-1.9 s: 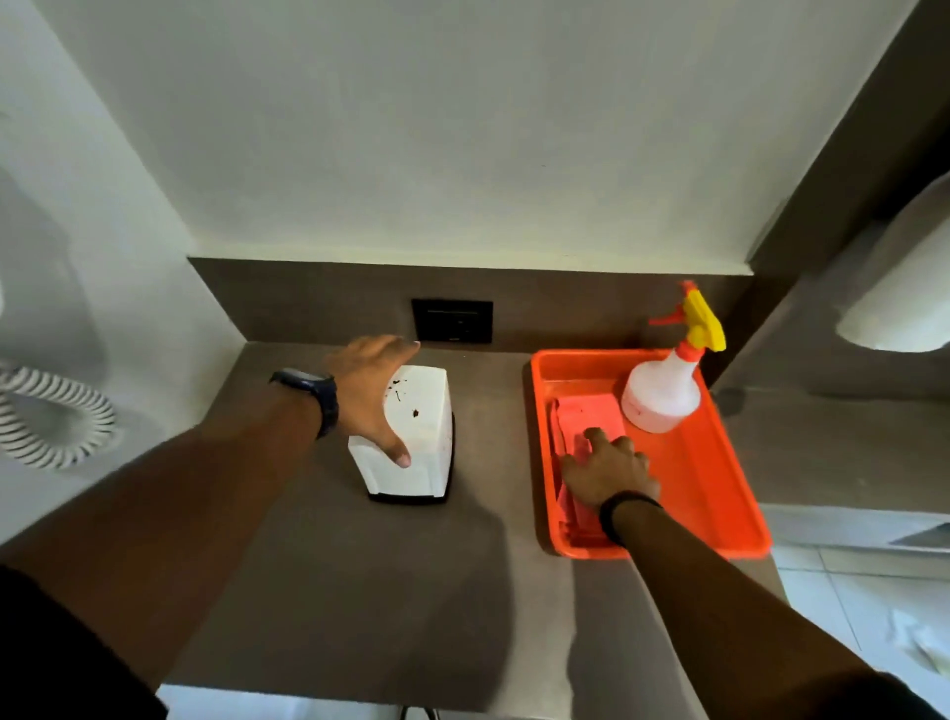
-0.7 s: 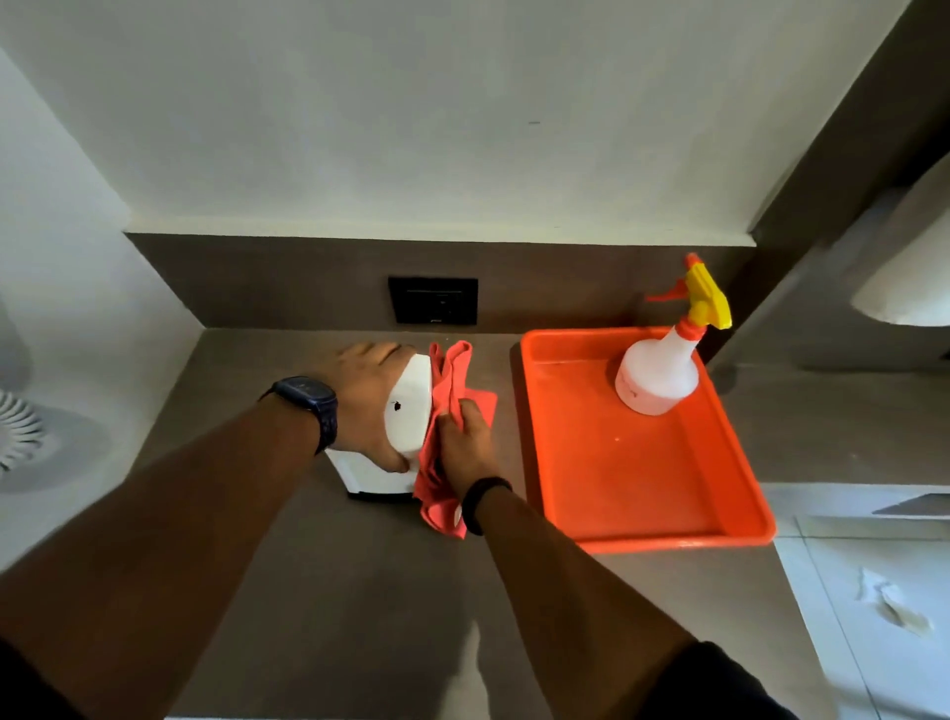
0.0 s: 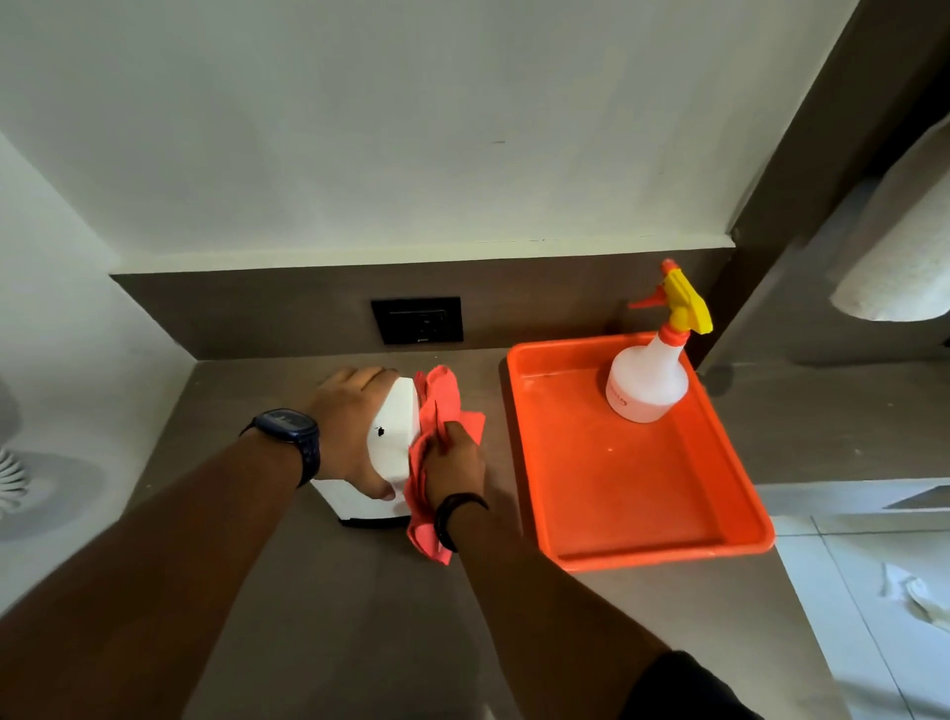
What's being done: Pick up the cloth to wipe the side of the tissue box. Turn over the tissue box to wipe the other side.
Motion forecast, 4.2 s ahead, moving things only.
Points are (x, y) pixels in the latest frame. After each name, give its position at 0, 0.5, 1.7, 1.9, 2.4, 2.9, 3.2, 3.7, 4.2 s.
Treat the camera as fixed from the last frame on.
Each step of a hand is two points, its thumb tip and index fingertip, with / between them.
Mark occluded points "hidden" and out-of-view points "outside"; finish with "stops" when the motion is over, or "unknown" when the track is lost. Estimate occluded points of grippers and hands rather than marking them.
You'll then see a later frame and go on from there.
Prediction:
white tissue box: (374, 448) (376, 450) (358, 450) (339, 456) (355, 454) (351, 452) (355, 449) (360, 456) (367, 445)
coral-red cloth: (438, 445) (437, 451) (359, 402) (352, 391) (352, 393) (357, 386) (357, 379) (350, 391) (360, 390)
left hand: (398, 498)/(395, 379) (397, 497)/(394, 379) (311, 506)/(274, 377) (330, 506)/(314, 383) (361, 502)/(354, 399) (364, 497)/(357, 399) (364, 486)/(356, 391) (375, 486)/(358, 399) (374, 489)/(337, 402)
right hand: (434, 437)/(426, 431) (438, 444)/(431, 439) (349, 423)/(355, 371) (321, 437)/(319, 396) (354, 440)/(342, 410) (349, 427)/(339, 402) (356, 409)/(351, 380) (344, 442)/(352, 388) (392, 419)/(378, 396)

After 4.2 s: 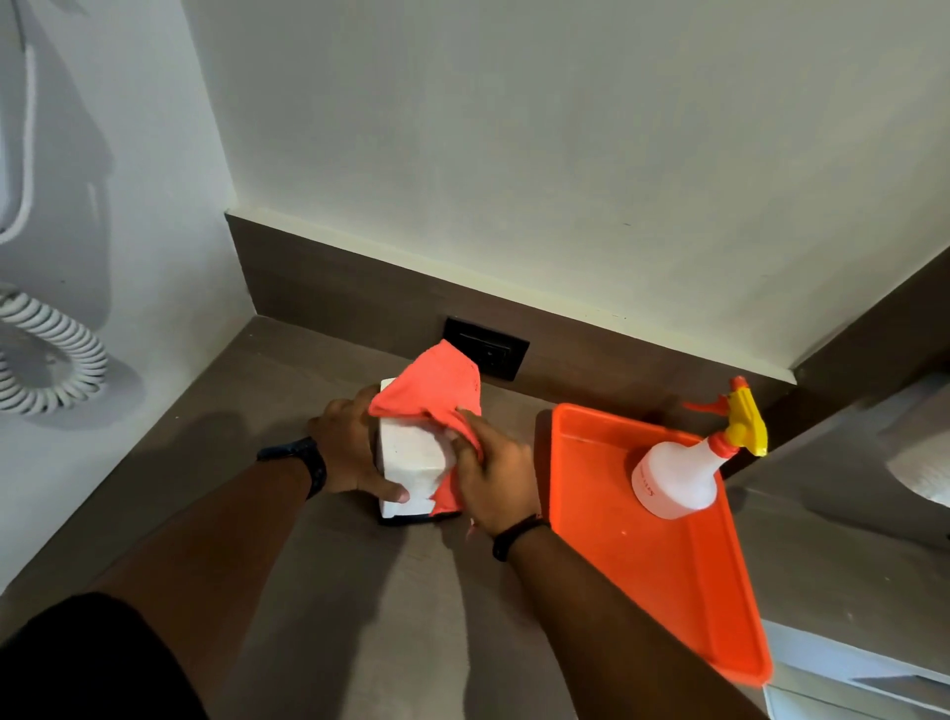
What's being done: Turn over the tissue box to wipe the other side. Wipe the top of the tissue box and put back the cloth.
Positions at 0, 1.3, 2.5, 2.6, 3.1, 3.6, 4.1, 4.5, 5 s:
white tissue box: (416, 453) (461, 443) (372, 412) (375, 412) (374, 416) (365, 421) (354, 430) (352, 434) (360, 424)
coral-red cloth: (438, 401) (560, 419) (432, 451) (436, 465) (441, 439) (444, 381) (390, 364) (401, 375) (392, 360)
left hand: (410, 497)/(389, 400) (456, 469)/(499, 376) (385, 466)/(373, 338) (381, 467)/(372, 339) (382, 466)/(376, 343) (384, 442)/(371, 343) (375, 452)/(376, 385) (383, 462)/(368, 376) (389, 456)/(362, 338)
right hand: (455, 437)/(446, 411) (587, 406)/(574, 394) (403, 442)/(402, 430) (411, 448)/(396, 449) (416, 429)/(392, 429) (415, 387)/(417, 370) (369, 366)/(374, 347) (371, 388)/(365, 358) (400, 389)/(397, 358)

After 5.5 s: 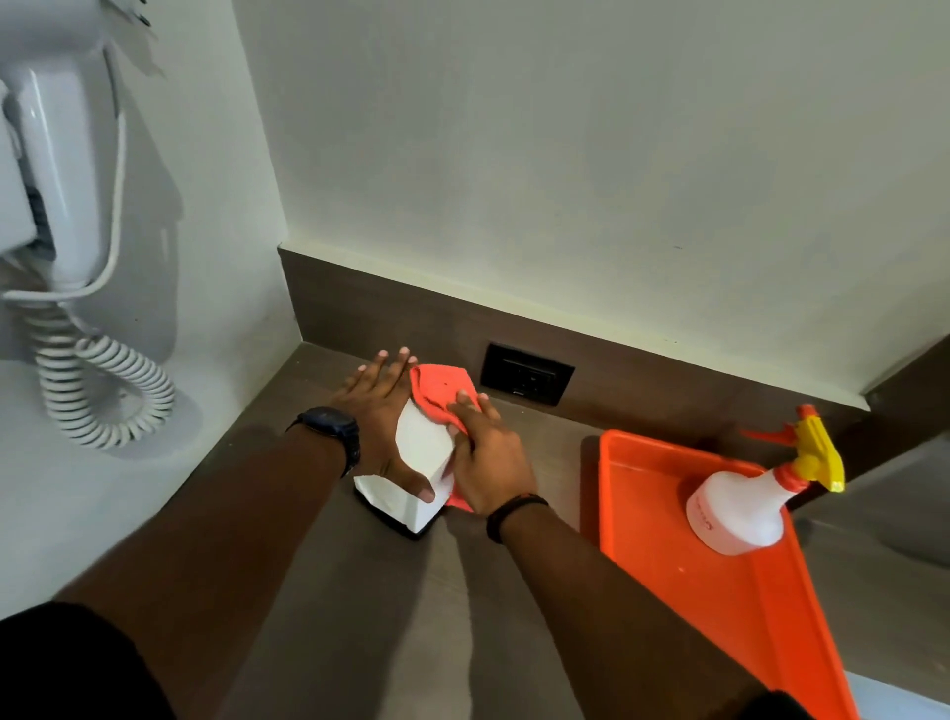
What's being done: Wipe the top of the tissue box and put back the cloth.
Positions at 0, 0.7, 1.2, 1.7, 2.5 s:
white tissue box: (414, 453) (428, 447) (435, 456) (435, 441) (435, 441)
coral-red cloth: (444, 401) (525, 440) (524, 446) (657, 418) (656, 529)
left hand: (432, 489)/(412, 354) (472, 467)/(420, 382) (447, 495)/(442, 392) (620, 395)/(598, 381) (614, 524)/(629, 499)
right hand: (455, 424)/(451, 396) (559, 432)/(545, 423) (558, 440)/(544, 429) (731, 381)/(700, 380) (630, 561)/(638, 560)

